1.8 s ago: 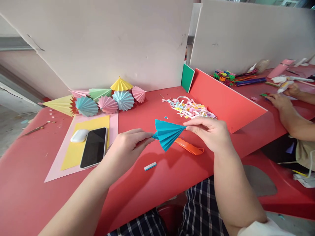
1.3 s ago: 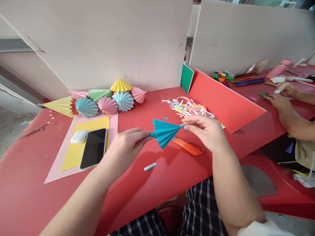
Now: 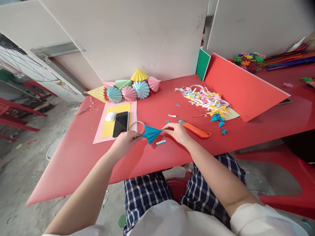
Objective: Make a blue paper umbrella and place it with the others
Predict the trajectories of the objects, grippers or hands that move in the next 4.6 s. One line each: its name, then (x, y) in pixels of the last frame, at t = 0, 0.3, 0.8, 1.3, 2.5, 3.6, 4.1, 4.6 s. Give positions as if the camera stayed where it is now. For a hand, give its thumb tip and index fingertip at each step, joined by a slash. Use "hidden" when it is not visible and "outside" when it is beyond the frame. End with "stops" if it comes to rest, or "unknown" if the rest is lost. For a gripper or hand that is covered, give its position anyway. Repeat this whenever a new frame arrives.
orange utility knife: (194, 129) (194, 129) (191, 127) (180, 140) (170, 141) (168, 140) (169, 140) (176, 140)
left hand: (142, 137)/(144, 138) (141, 135)/(142, 133) (164, 133)/(161, 134) (160, 131)/(157, 133) (158, 132)/(157, 134) (158, 132)/(157, 135) (158, 132)/(157, 136) (157, 129)/(156, 131)
right hand: (163, 130)/(162, 130) (171, 126)/(169, 126) (190, 130)/(190, 124) (181, 136)/(176, 128) (170, 140)/(167, 134) (169, 142)/(165, 132) (171, 144)/(166, 132) (175, 139)/(171, 130)

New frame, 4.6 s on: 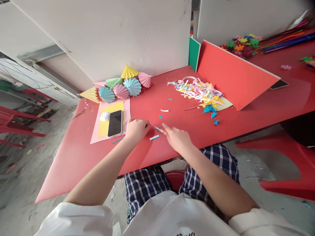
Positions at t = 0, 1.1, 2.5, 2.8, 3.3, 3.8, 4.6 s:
blue paper umbrella: (139, 130) (150, 127) (151, 134) (153, 137) (153, 143) (155, 142) (147, 129)
orange utility knife: (165, 134) (185, 118) stops
left hand: (149, 124)/(149, 127) (158, 126)/(159, 124) (159, 130)/(161, 129) (160, 129)/(162, 130) (161, 131)/(164, 132) (163, 132)/(164, 135) (159, 128)/(161, 128)
right hand: (167, 133)/(163, 125) (162, 125)/(159, 126) (165, 130)/(160, 126) (167, 128)/(162, 129) (168, 129)/(163, 129) (174, 125)/(171, 127) (165, 124)/(161, 124)

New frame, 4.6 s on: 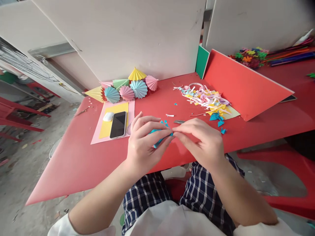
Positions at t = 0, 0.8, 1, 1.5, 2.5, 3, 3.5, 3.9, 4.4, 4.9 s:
blue paper umbrella: (158, 136) (164, 140) (167, 139) (161, 138) (163, 140) (164, 142) (160, 137) (156, 125) (143, 101) (146, 103)
left hand: (170, 136)/(173, 136) (167, 132)/(167, 129) (163, 126)/(161, 122) (149, 118)/(153, 120) (149, 123)/(151, 120) (150, 124)/(150, 124) (149, 123)/(150, 120) (141, 108)/(143, 104) (122, 81)/(125, 75) (128, 83)/(133, 79)
right hand: (178, 133)/(173, 132) (171, 145)/(170, 137) (167, 147)/(165, 146) (165, 149)/(165, 153) (170, 150)/(169, 157) (171, 151)/(170, 159) (168, 146)/(166, 154) (165, 133)/(164, 141) (154, 113)/(154, 119) (156, 114)/(157, 122)

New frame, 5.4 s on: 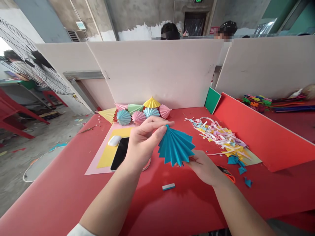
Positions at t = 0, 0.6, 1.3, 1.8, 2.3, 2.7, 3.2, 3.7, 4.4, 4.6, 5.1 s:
blue paper umbrella: (176, 146) (174, 146) (174, 146) (174, 148) (172, 144) (170, 142) (164, 133) (166, 135) (165, 138) (170, 141) (173, 143)
left hand: (165, 128)/(172, 124) (165, 128)/(173, 123) (164, 126)/(170, 124) (165, 129)/(167, 126) (161, 121)/(168, 115) (163, 122)/(165, 118) (160, 115)/(168, 116) (168, 121)/(169, 124) (168, 122)/(168, 128) (174, 126)/(175, 132) (161, 120)/(171, 117)
right hand: (179, 157)/(179, 164) (178, 156)/(178, 165) (178, 158)/(177, 167) (179, 158)/(173, 162) (178, 157)/(175, 168) (177, 158)/(171, 162) (177, 154)/(173, 157) (176, 155)/(170, 157) (173, 158)/(168, 159) (174, 154)/(169, 157) (179, 153)/(182, 164)

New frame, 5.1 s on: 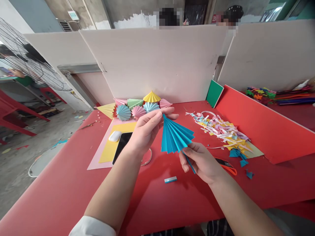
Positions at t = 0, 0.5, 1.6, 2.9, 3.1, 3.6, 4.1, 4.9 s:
blue paper umbrella: (175, 136) (175, 136) (175, 140) (174, 144) (174, 145) (171, 141) (168, 128) (165, 129)
left hand: (162, 112)/(173, 110) (164, 117)/(166, 117) (162, 119)/(167, 116) (159, 120)/(161, 123) (158, 121)/(161, 124) (157, 117)/(160, 121) (160, 110)/(174, 106) (170, 120)/(168, 115)
right hand: (181, 147)/(184, 158) (183, 146)/(185, 158) (183, 150)/(188, 162) (183, 153)/(184, 163) (182, 155)/(186, 165) (181, 151)/(176, 162) (179, 147)/(179, 160) (186, 144)/(183, 148)

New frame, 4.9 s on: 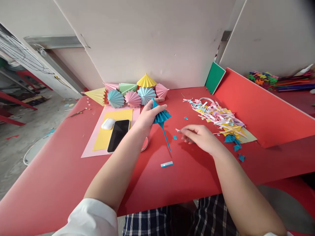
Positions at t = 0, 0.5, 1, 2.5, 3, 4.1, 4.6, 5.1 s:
blue paper umbrella: (160, 115) (158, 132) (162, 132) stops
small blue paper strip with white tape: (167, 165) (165, 167) (165, 168) (207, 128) (210, 127) (218, 129) (216, 130) (208, 123)
left hand: (166, 105)/(164, 100) (168, 122)/(163, 114) (162, 112)/(157, 106) (187, 129)/(186, 129) (189, 131)/(190, 131) (192, 134)/(193, 135) (192, 132)/(191, 132) (186, 120)/(182, 124)
right hand: (182, 131)/(179, 134) (167, 166)/(169, 166) (173, 169)/(167, 168) (196, 133)/(195, 133) (198, 129)/(193, 128) (200, 132)/(195, 132) (197, 130)/(193, 131) (196, 130)/(190, 130)

